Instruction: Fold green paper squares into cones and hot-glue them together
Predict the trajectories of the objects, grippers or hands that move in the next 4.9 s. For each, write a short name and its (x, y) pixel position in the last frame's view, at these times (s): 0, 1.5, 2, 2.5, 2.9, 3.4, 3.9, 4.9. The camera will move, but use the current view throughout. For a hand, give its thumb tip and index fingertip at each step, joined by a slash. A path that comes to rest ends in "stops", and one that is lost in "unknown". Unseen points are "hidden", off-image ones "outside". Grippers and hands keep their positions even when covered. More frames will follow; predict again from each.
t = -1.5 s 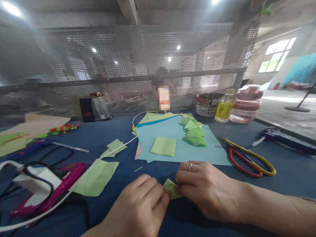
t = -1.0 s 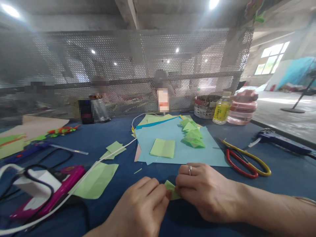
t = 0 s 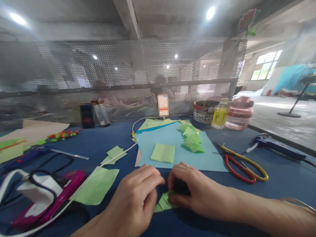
folded green paper cone: (164, 202) hidden (190, 152) stops
green paper square: (163, 153) (159, 153) (161, 153) (159, 149) (156, 146) (156, 178) (165, 189) (168, 184)
left hand: (154, 183)/(167, 188) (149, 179)/(159, 183) (145, 169)/(154, 172) (140, 164)/(151, 167) (142, 164)/(149, 157) (160, 168)/(154, 159) (160, 178)/(157, 166) (158, 186)/(160, 173)
right hand: (173, 201)/(172, 193) (164, 158)/(165, 145) (164, 157)/(163, 143) (162, 141)/(162, 138) (166, 137)/(163, 144) (175, 161)/(165, 158) (181, 194)/(182, 203) (178, 184)/(182, 185)

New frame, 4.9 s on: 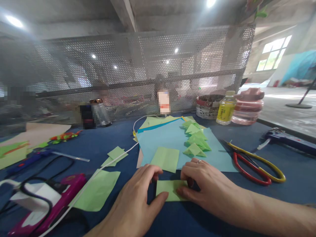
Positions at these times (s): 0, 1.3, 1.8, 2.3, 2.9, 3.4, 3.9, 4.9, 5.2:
left hand: (161, 190)/(163, 176) (164, 191)/(167, 181) (166, 190)/(169, 186) (167, 183)/(162, 193) (163, 190)/(159, 200) (162, 202)/(180, 206) (167, 211)/(177, 210) (153, 213)/(162, 226) (144, 214)/(154, 235)
right hand: (183, 187)/(187, 189) (183, 191)/(187, 187) (183, 180)/(178, 176) (178, 182)/(181, 185) (182, 187)/(187, 193) (184, 187)/(184, 192) (181, 191)/(177, 179) (189, 199)/(177, 175) (190, 199)/(177, 176)

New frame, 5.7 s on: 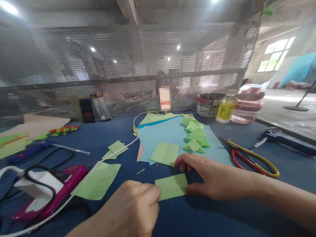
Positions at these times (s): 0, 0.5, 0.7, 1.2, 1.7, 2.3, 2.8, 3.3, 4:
green paper square: (171, 187) (171, 186) (171, 186) (170, 187) (169, 191) (166, 199) (165, 195) (166, 190) (169, 192)
left hand: (147, 202)/(153, 223) (146, 218)/(145, 225) (146, 214)/(146, 224) (149, 212)/(144, 222) (162, 176)/(167, 175) (175, 193)/(172, 172) (167, 192)/(167, 163) (158, 184)/(164, 160) (154, 209)/(168, 224)
right hand: (189, 191)/(177, 170) (189, 191)/(176, 170) (191, 191)/(176, 172) (187, 191)/(177, 176) (179, 180)/(181, 180) (178, 174)/(173, 183) (181, 196)/(169, 208) (182, 188)/(177, 199) (184, 204)/(183, 207)

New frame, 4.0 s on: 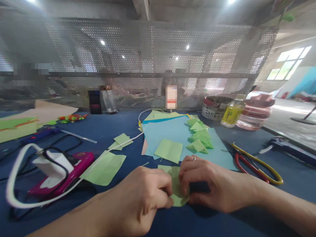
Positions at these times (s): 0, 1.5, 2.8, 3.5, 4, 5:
green paper square: (174, 186) (172, 181) (175, 184) (177, 181) (181, 185) (178, 177)
left hand: (159, 199)/(172, 215) (162, 197)/(179, 208) (161, 202)/(171, 219) (170, 197)/(182, 213) (178, 209)/(179, 206) (176, 194)/(174, 190)
right hand: (188, 199)/(187, 201) (178, 189)/(185, 188) (183, 182)/(181, 175) (184, 168)/(178, 162) (194, 170)/(186, 179) (193, 171)/(188, 177)

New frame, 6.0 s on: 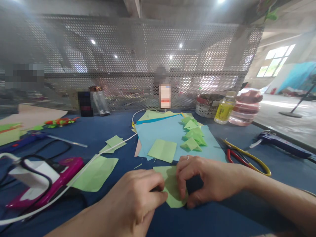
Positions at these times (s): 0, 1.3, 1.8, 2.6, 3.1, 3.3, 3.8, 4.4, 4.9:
left hand: (154, 199)/(168, 206) (154, 207)/(169, 218) (154, 206)/(170, 217) (154, 207)/(171, 217) (155, 204)/(168, 218) (155, 204)/(169, 218) (155, 200)/(171, 211) (162, 200)/(170, 211) (166, 202)/(178, 211)
right hand: (186, 208)/(185, 203) (175, 190)/(180, 191) (177, 197)/(181, 196) (173, 190)/(181, 188) (171, 187)/(181, 186) (172, 188)/(182, 187) (172, 187)/(181, 187) (174, 186)/(181, 186) (173, 188)/(180, 184)

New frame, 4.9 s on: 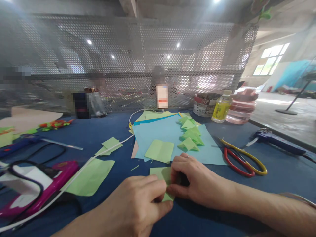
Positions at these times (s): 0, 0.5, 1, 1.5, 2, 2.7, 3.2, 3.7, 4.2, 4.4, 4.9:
green paper square: (167, 182) (167, 183) (167, 183) (168, 183) (168, 183) (172, 182) (170, 187) (171, 189) (166, 187) stops
left hand: (162, 205)/(174, 214) (160, 208)/(170, 215) (162, 206)/(170, 216) (160, 206)/(173, 216) (156, 207)/(171, 220) (154, 204)/(175, 208) (150, 186)/(165, 189) (153, 203)/(163, 211) (156, 210)/(172, 213) (158, 207)/(171, 211) (155, 205)/(170, 215)
right hand: (170, 190)/(177, 185) (174, 185)/(174, 180) (172, 197)/(173, 178) (172, 196)/(173, 173) (171, 164)/(167, 158) (188, 172)/(171, 174) (184, 178)/(179, 188) (181, 199)/(178, 200) (170, 196)/(175, 189) (170, 192)/(176, 188) (172, 188)/(179, 186)

